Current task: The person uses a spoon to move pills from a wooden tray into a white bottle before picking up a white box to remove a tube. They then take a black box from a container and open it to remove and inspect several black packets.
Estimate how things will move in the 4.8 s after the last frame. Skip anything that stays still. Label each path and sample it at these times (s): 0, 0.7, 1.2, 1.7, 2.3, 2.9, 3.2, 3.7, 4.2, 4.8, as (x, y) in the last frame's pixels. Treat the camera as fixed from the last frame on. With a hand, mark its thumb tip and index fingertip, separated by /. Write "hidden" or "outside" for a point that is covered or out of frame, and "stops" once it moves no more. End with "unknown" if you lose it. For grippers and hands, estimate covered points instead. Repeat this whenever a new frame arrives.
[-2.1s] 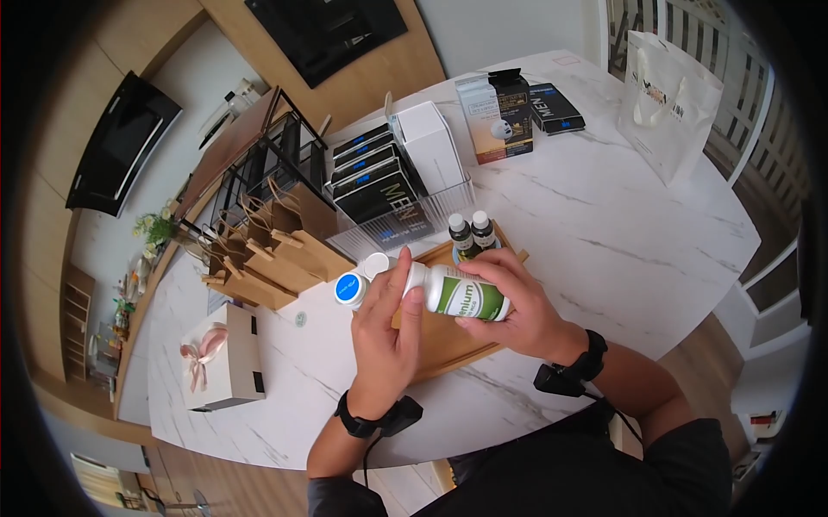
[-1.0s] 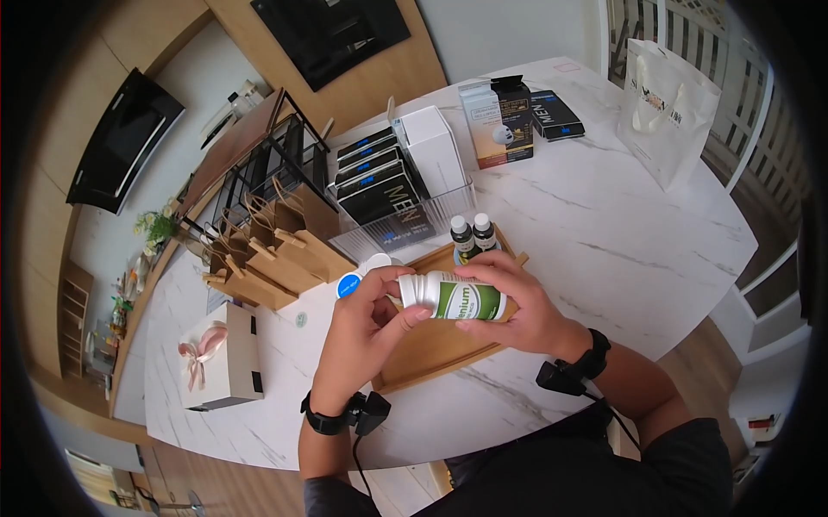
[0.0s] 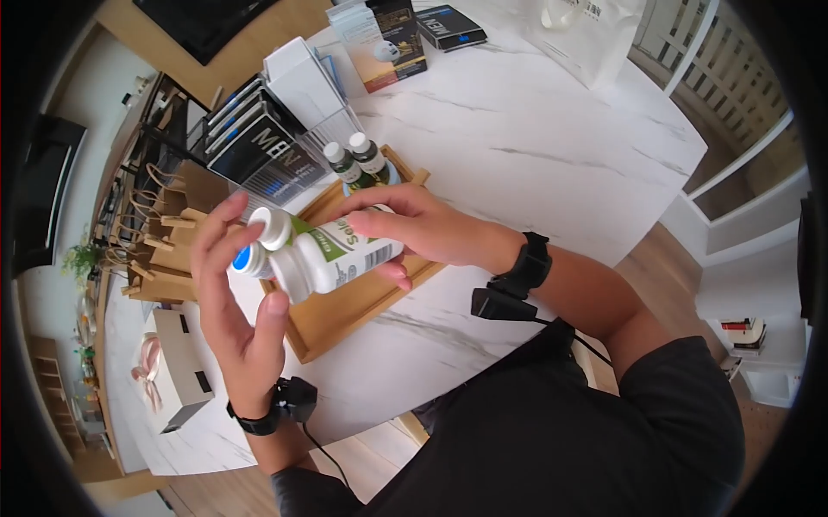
white supplement bottle with green label: (336, 253) (347, 236) (344, 252) (355, 307) (319, 276) (318, 208) (311, 205) stops
white box with grey stripe: (307, 87) (307, 87) (307, 87) (307, 87) (307, 87) (307, 87) (307, 87) (308, 88) outside (584, 139)
left hand: (292, 289)/(263, 234) (307, 287)/(282, 227) (285, 260)/(279, 247) (288, 300)/(291, 303) (321, 267)/(293, 240) (310, 195)/(290, 174) (252, 147)/(232, 124) (311, 78)/(279, 25) (282, 17)/outside (612, 228)/(683, 47)
right hand: (350, 222)/(329, 235) (357, 211)/(336, 210) (351, 238)/(334, 224) (357, 328)/(327, 263) (371, 233)/(356, 201) (382, 170)/(381, 167) (388, 164)/(384, 160) (381, 166)/(388, 165) (439, 83)/(429, 81) (597, 111)/(560, 100)

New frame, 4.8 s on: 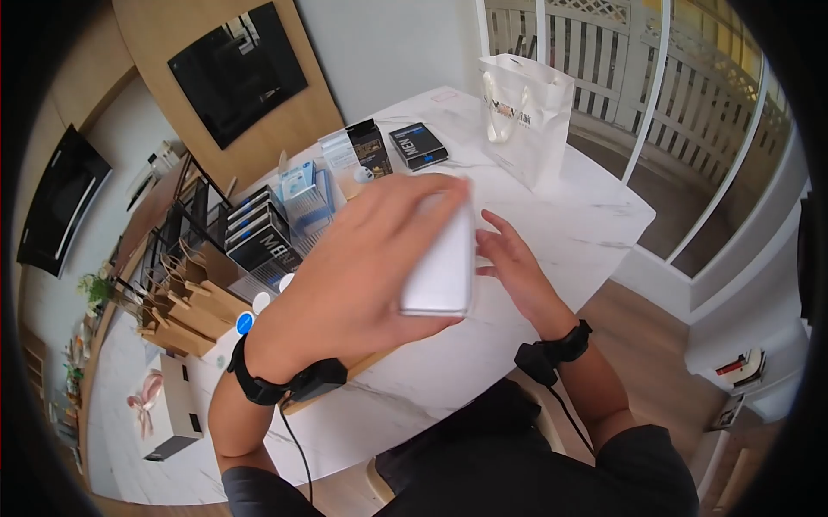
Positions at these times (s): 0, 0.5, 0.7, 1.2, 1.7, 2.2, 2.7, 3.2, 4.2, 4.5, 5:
white box with grey stripe: (440, 256) (418, 271) (418, 271) (439, 262) (454, 278) (448, 266) (429, 233) (455, 255) (452, 220) (421, 231) (409, 234)
white tube with blue logo: hidden hidden hidden hidden hidden (446, 272) (475, 259) (452, 247) (283, 336) (280, 334) (345, 361)
white tube with blue logo: hidden hidden hidden hidden hidden (451, 283) (478, 267) (435, 283) (266, 338) (255, 337) (286, 308)
left hand: (445, 308)/(468, 189) (514, 355)/(534, 329) (478, 388)/(487, 369) (418, 306)/(401, 318) (416, 297)/(406, 324) (396, 259)/(401, 244) (465, 279)/(459, 262) (452, 266)/(443, 254) (285, 299)/(302, 298) (284, 300)/(297, 292) (328, 362)/(334, 331)
right hand: (493, 223)/(478, 215) (529, 263)/(517, 247) (523, 253)/(521, 236) (505, 262)/(512, 247) (506, 268)/(513, 255) (508, 203)/(502, 176) (468, 234)/(457, 220) (494, 247)/(481, 232) (466, 271)/(459, 254) (448, 292)/(438, 274) (328, 286)/(300, 330)

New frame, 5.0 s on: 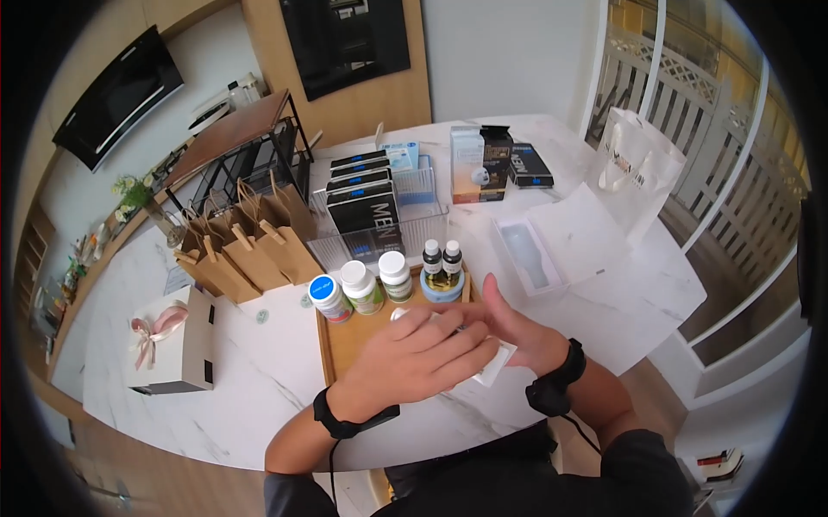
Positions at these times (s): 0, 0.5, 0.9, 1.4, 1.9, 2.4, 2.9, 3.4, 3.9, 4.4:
white tube with blue logo: (492, 363) (494, 292) (543, 239) (543, 235) (528, 233) (515, 240) (529, 235) (543, 210) (523, 250) (524, 250)
white tube with blue logo: (472, 294) (490, 271) (540, 233) hidden hidden hidden (540, 271) stops
left hand: (454, 360)/(487, 330) (460, 337)/(477, 325) (454, 326)/(456, 317) (456, 340)/(462, 331) (459, 348)/(463, 337) (461, 348)/(463, 338) (458, 350)/(463, 339) (461, 354)/(464, 344) stops
right hand: (477, 280)/(421, 316) (480, 285)/(464, 268) (531, 250)/(527, 236) (535, 239)/(536, 226) (520, 234)/(525, 233) (515, 247)/(523, 237) (527, 242)/(534, 233) (531, 222)/(540, 224) (534, 255)/(536, 237) (579, 234)/(587, 214)

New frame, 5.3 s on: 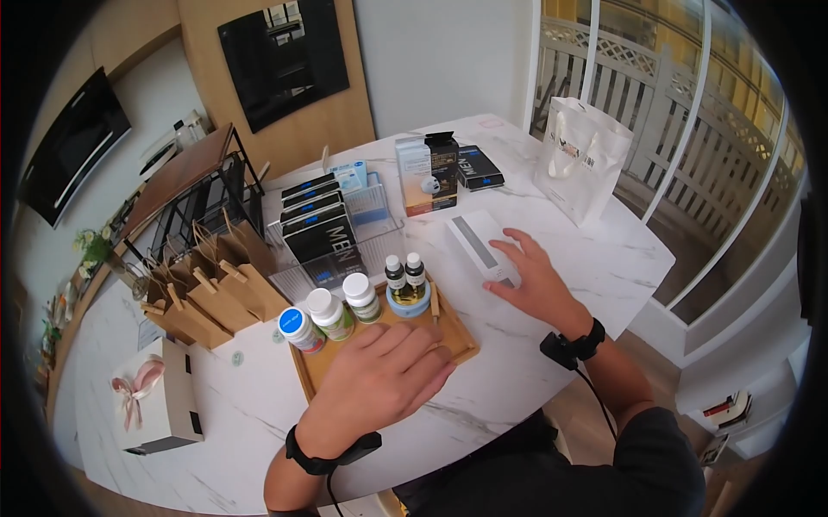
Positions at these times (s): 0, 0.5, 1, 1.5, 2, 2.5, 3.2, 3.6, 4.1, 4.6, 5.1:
white box with grey stripe: (484, 248) (484, 251) (464, 192) (371, 186) (368, 199) hidden hidden hidden (370, 193) stops
black MEN box: (308, 185) (308, 185) (308, 185) (308, 185) (308, 185) (309, 201) (146, 272) (232, 407) (247, 431) stops
black MEN box: (310, 195) (310, 195) (310, 195) (310, 195) (310, 195) (310, 195) (310, 195) (310, 195) (310, 195) (309, 209) (156, 254)
left hand: (440, 369)/(437, 359) (436, 370)/(437, 361) (440, 379)/(431, 372) (431, 376)/(431, 363) (433, 372)/(426, 365) (432, 382)/(423, 375) (471, 462)/(471, 452) outside outside outside outside
right hand: (490, 287)/(496, 245) (507, 288)/(520, 242) (477, 191)/(455, 137) (381, 178)/(347, 139) (345, 194)/(329, 173) (274, 204)/(302, 186) (127, 266)/(145, 219) (179, 424)/(190, 390) (213, 310)/(222, 281) (272, 218)/(309, 198) (159, 191)/(189, 175)

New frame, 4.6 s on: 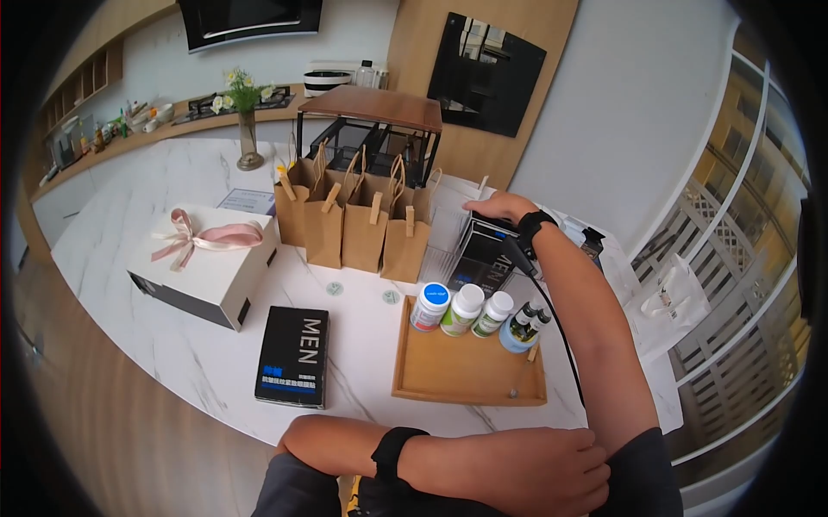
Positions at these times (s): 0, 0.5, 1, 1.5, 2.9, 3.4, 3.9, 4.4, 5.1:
black MEN box: (493, 221) (455, 163) (296, 405) stops
black MEN box: (484, 261) (484, 261) (484, 261) (484, 261) (484, 261) (486, 260) (597, 307) (574, 382) (581, 357)
left hand: (575, 499)/(575, 486) (578, 496)/(576, 485) outside/(568, 497) (574, 508)/(569, 494) (571, 516)/(561, 503) (571, 503)/(566, 492) (578, 429)/(592, 418) (568, 367)/(566, 313) (567, 375)/(591, 322)
right hand: (461, 206)/(487, 212) (454, 118)/(469, 128) (301, 281)/(335, 271) (484, 199)/(500, 191) (343, 254)/(361, 231) (483, 253)/(479, 226) (619, 289)/(625, 250) (589, 346)/(583, 320) (592, 379)/(568, 371)

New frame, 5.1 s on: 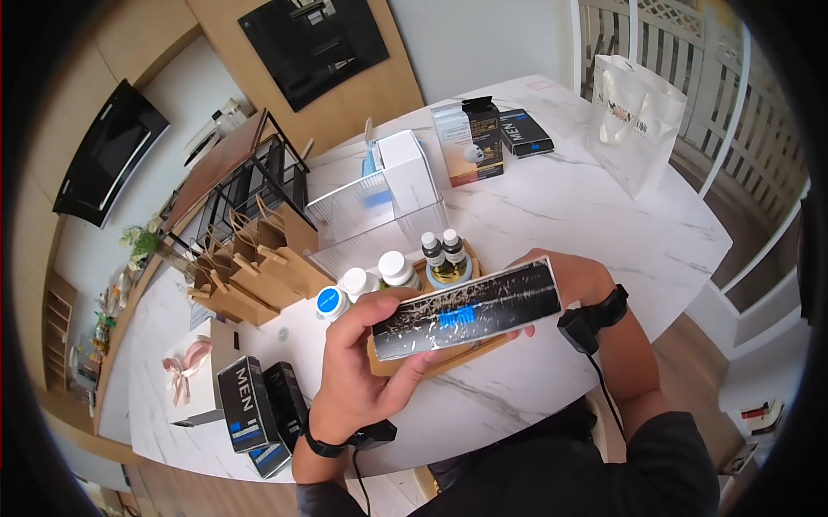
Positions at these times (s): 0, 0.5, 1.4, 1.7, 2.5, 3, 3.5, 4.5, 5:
black MEN box: (466, 311) (476, 313) (468, 276) (445, 290) (473, 273) (487, 293) (484, 218) (457, 244) (483, 253)
left hand: (434, 357)/(386, 302) (415, 335)/(410, 286) (408, 323)/(391, 249) (385, 333)/(406, 287) (367, 285)/(365, 254) (394, 295)/(361, 245) (470, 341)/(453, 293) (450, 322)/(423, 270) (415, 317)/(411, 276)
right hand: (521, 316)/(490, 312) (487, 252)/(463, 234) (516, 221)/(496, 184) (506, 232)/(468, 216) (533, 252)/(463, 312) (542, 319)/(444, 260) (496, 283)/(494, 197) (482, 286)/(460, 266) (585, 202)/(499, 199)

